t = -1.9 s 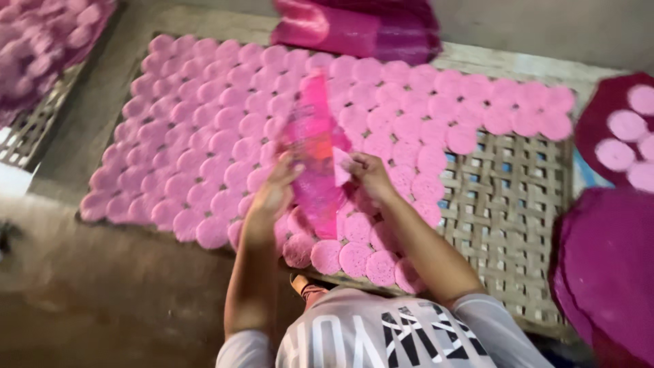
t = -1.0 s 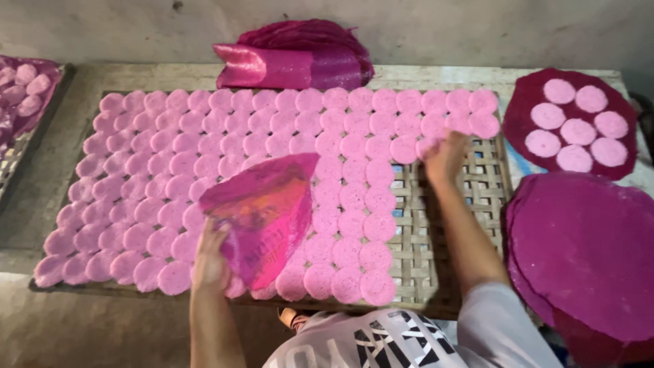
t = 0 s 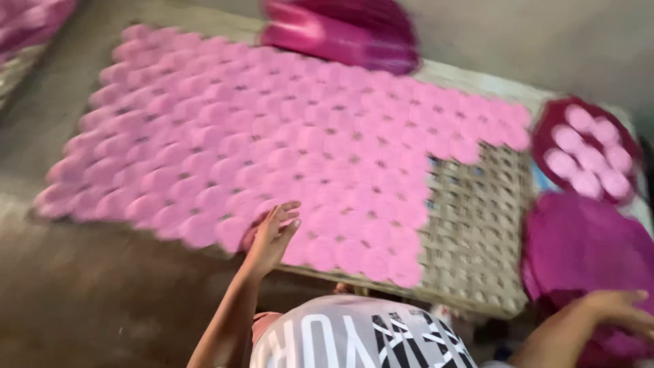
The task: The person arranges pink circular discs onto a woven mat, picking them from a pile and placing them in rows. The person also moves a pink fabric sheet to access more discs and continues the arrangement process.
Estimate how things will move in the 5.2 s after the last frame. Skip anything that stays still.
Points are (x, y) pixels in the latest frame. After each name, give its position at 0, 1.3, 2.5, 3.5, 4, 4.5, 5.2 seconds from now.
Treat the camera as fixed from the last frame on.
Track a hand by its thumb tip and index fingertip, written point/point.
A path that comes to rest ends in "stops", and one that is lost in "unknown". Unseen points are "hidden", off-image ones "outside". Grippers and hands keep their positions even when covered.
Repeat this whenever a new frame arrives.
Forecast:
round magenta mesh sheet: hidden (16, 55) outside (16, 111) (9, 91) (26, 102) (40, 111)
left hand: (296, 226)/(297, 209) outside outside outside outside outside outside
right hand: (630, 274)/outside (104, 96)/(106, 92) (24, 57)/(25, 60) (40, 107)/(50, 111) (17, 73)/(25, 71) (45, 82)/(50, 68) (49, 98)/(75, 93)

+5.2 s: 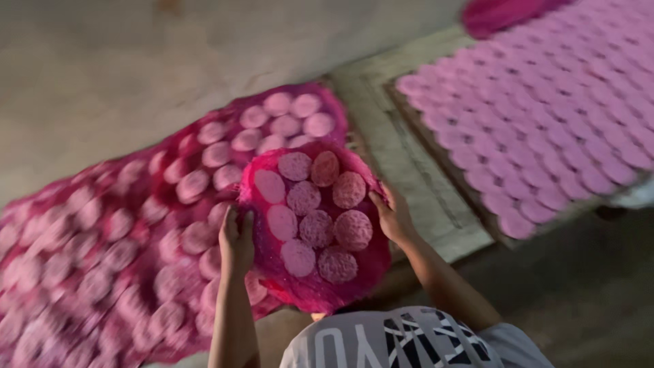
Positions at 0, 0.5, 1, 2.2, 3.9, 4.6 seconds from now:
round magenta mesh sheet: (315, 225) (579, 227) outside (631, 120) stops
pink disc: (348, 190) (348, 190) (348, 190) outside outside outside
pink disc: (269, 186) (269, 186) (269, 186) (269, 186) outside outside
pink disc: (325, 168) (325, 168) (325, 168) (325, 168) (325, 168) outside
left hand: (252, 213)/(249, 209) (533, 173)/(533, 168) (643, 90)/(638, 87) outside outside outside
right hand: (375, 194)/(383, 179) outside outside outside outside outside

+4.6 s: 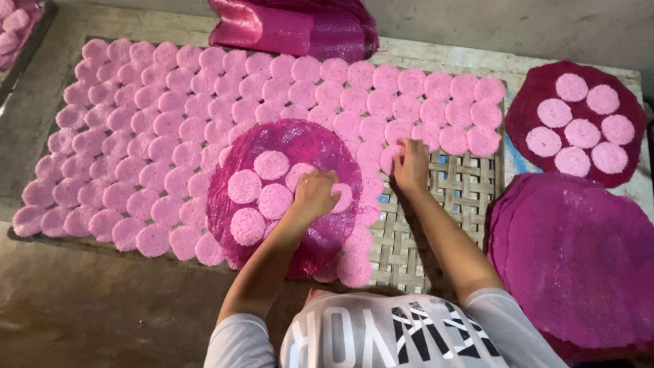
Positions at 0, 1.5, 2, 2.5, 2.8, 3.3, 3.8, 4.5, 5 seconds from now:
pink disc: (393, 159) (395, 146) stops
pink disc: (338, 197) (422, 149) stops
pink disc: (299, 178) (353, 180) (445, 164) (445, 150) stops
pink disc: (271, 165) (271, 165) (268, 159) (362, 176) (448, 167) (477, 161) (469, 147) stops
pink disc: (275, 200) (275, 200) (275, 200) (275, 200) (276, 197) (279, 190) (380, 180) (387, 164) (387, 164)
pink disc: (244, 186) (244, 186) (244, 186) (244, 186) (244, 186) (244, 186) (235, 176) (313, 178) (399, 171)
left hand: (340, 192)/(334, 179) (354, 181)/(351, 176) (273, 158)/(253, 144) (354, 181)/(352, 169) (299, 179)/(288, 158) (284, 193)/(280, 181) (252, 174)/(235, 162) (308, 186)/(302, 178) (273, 225)/(266, 209)
right hand: (395, 157)/(402, 143) (395, 174)/(389, 172) (446, 163)/(451, 150) (396, 177)/(382, 177) (447, 169)/(449, 160) (465, 164)/(479, 153) (379, 178)/(381, 165) (343, 182)/(332, 180) (401, 175)/(407, 162)

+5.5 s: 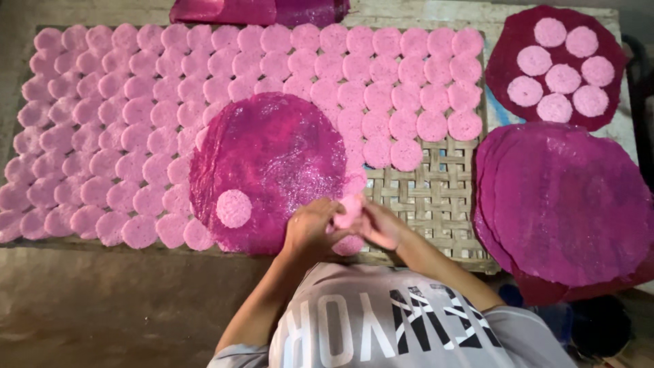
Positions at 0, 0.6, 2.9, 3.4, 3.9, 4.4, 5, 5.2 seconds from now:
pink disc: (348, 211) (434, 155) (394, 102) stops
pink disc: (234, 208) (240, 209) (425, 99) stops
pink disc: hidden hidden (315, 170) (368, 183) (354, 170) (342, 161) stops
pink disc: hidden hidden (285, 135) (285, 135) (265, 121) (339, 191) stops
pink disc: hidden hidden (298, 202) (298, 202) (298, 202) (280, 190) (324, 216) (353, 216)
left hand: (338, 223)/(330, 207) (249, 209)/(228, 195) (310, 170)/(302, 163) (317, 151)/(306, 135) (269, 122)/(257, 109) (269, 182)/(265, 164) (297, 218)/(292, 200) (256, 185)/(241, 161)
right hand: (361, 196)/(345, 205) (435, 155)/(444, 139) unknown

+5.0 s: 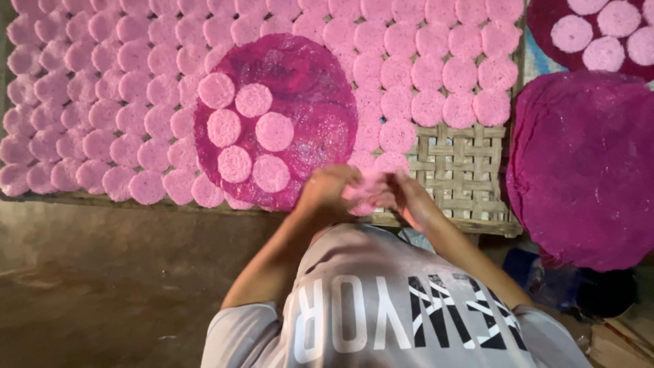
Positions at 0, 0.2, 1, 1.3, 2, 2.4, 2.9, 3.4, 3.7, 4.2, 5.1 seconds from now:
pink disc: (365, 190) (393, 192) (394, 203) stops
pink disc: (274, 131) (274, 131) (390, 181) (421, 152) (431, 146) stops
pink disc: (253, 99) (253, 99) (253, 99) (253, 102) (385, 167) (425, 176) stops
pink disc: (271, 173) (271, 173) (271, 173) (271, 173) (271, 173) (273, 177) (399, 194) (422, 202) (436, 206) stops
pink disc: (234, 164) (234, 164) (234, 164) (234, 164) (234, 164) (234, 164) (234, 164) (229, 162) (300, 174) (462, 148) (475, 151)
pink disc: (217, 90) (217, 90) (217, 90) (217, 90) (217, 90) (217, 90) (217, 90) (217, 90) (217, 90) (231, 84) (445, 173)
left hand: (356, 194)/(351, 175) (314, 157)/(301, 130) (379, 188)/(371, 166) (267, 113)/(240, 94) (361, 171)/(352, 147) (268, 176)/(260, 163) (362, 196)/(364, 178) (236, 157)/(215, 148) (314, 172)/(308, 169) (247, 92)/(223, 82) (328, 141)/(317, 118)
right hand: (392, 176)/(380, 177) (398, 194)/(394, 183) (406, 184)/(403, 168) (427, 152)/(430, 139) (407, 165)/(397, 155) (432, 178)/(440, 161) (415, 192)/(407, 185) (423, 206)/(433, 191) (411, 193)/(400, 186) (470, 146)/(480, 131) (442, 178)/(444, 164)

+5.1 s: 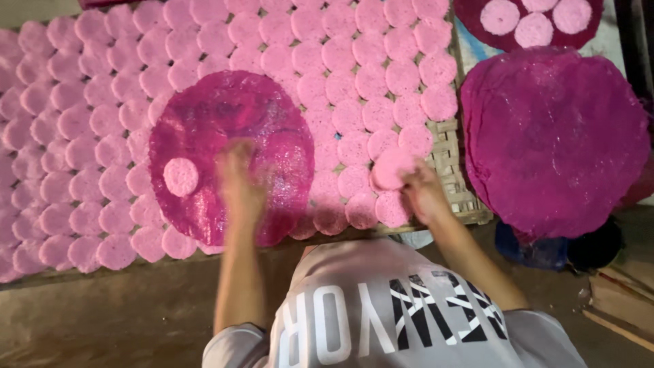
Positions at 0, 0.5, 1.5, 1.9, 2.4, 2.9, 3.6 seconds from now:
round magenta mesh sheet: (232, 158) (232, 158) (233, 147) (394, 121) (582, 141) stops
pink disc: (394, 169) (418, 167) (447, 167) stops
pink disc: (181, 176) (174, 163) (427, 195) (437, 196) (453, 198) stops
pink disc: hidden hidden hidden (337, 160) (337, 160) (379, 174) (462, 119)
pink disc: hidden hidden hidden (312, 126) (312, 126) (312, 126) (270, 105)
left hand: (269, 168)/(253, 148) (180, 175)/(170, 167) (277, 154)/(267, 147) (400, 184)/(404, 166) (293, 134)/(276, 113) (350, 176)/(340, 165) (265, 110)/(242, 94)
right hand: (398, 171)/(399, 156) (417, 172)/(428, 150) (419, 185)/(429, 168) (438, 142)/(445, 133) (615, 170)/outside (381, 176)/(365, 177) (444, 126)/(454, 108)

